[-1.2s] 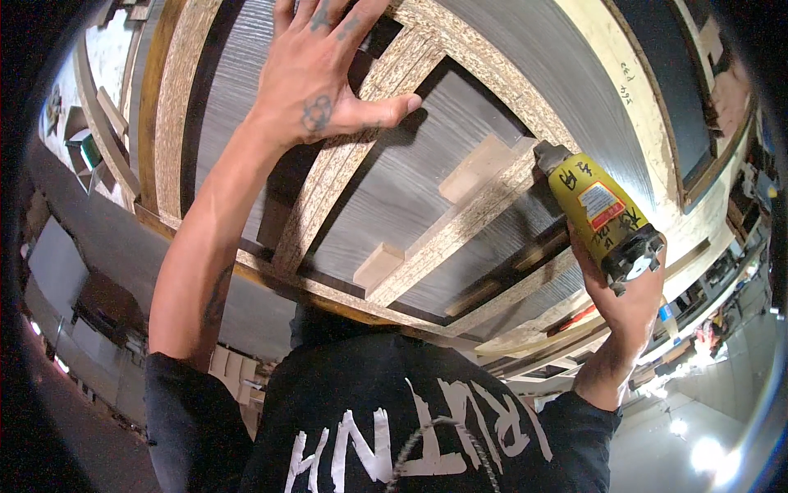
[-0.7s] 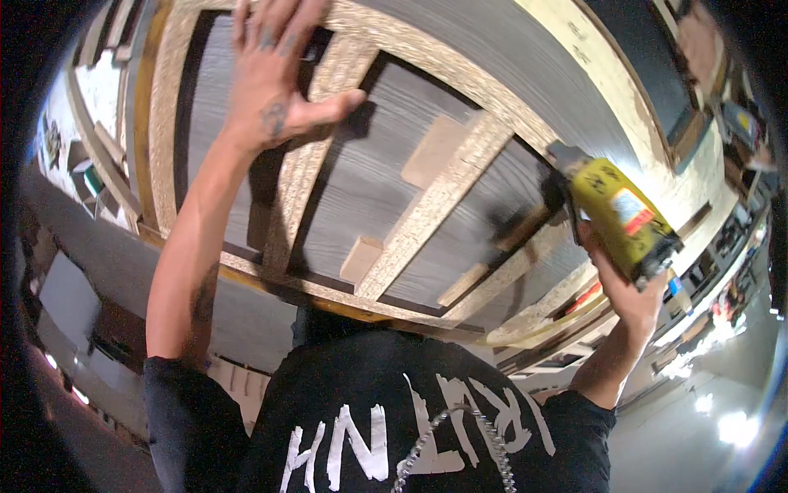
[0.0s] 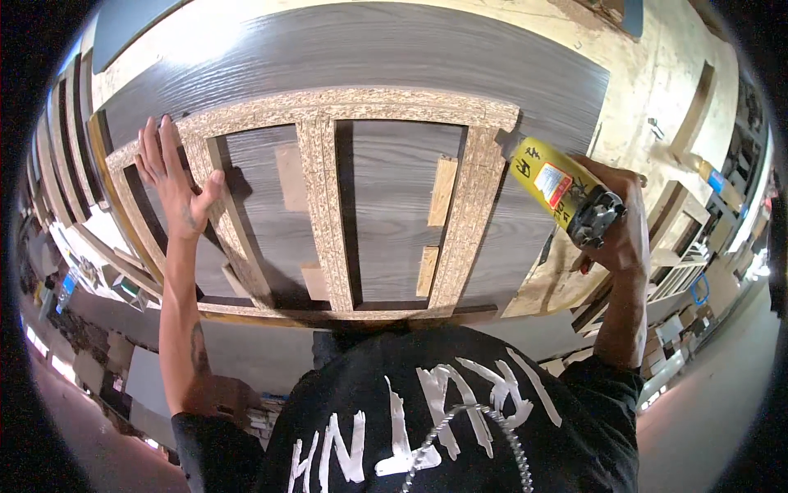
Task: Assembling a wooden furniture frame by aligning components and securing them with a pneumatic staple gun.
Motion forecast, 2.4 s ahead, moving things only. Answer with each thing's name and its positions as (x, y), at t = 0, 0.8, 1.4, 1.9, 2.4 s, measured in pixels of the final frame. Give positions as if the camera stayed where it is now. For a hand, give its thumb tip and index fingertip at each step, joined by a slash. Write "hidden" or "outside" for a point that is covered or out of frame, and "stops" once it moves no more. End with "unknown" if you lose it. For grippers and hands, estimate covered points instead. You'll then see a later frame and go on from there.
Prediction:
yellow pneumatic staple gun: (560, 192) (561, 182) (563, 171) (590, 136) (576, 160)
left hand: (223, 171)/(168, 119) (227, 175)/(172, 118) (228, 172)/(172, 117) (233, 155)/(175, 119) (248, 265)/(219, 248)
right hand: (565, 214)/(565, 159) (560, 218)/(573, 150) (563, 197)/(553, 147) (579, 166)/(604, 140) (425, 267)/(464, 239)

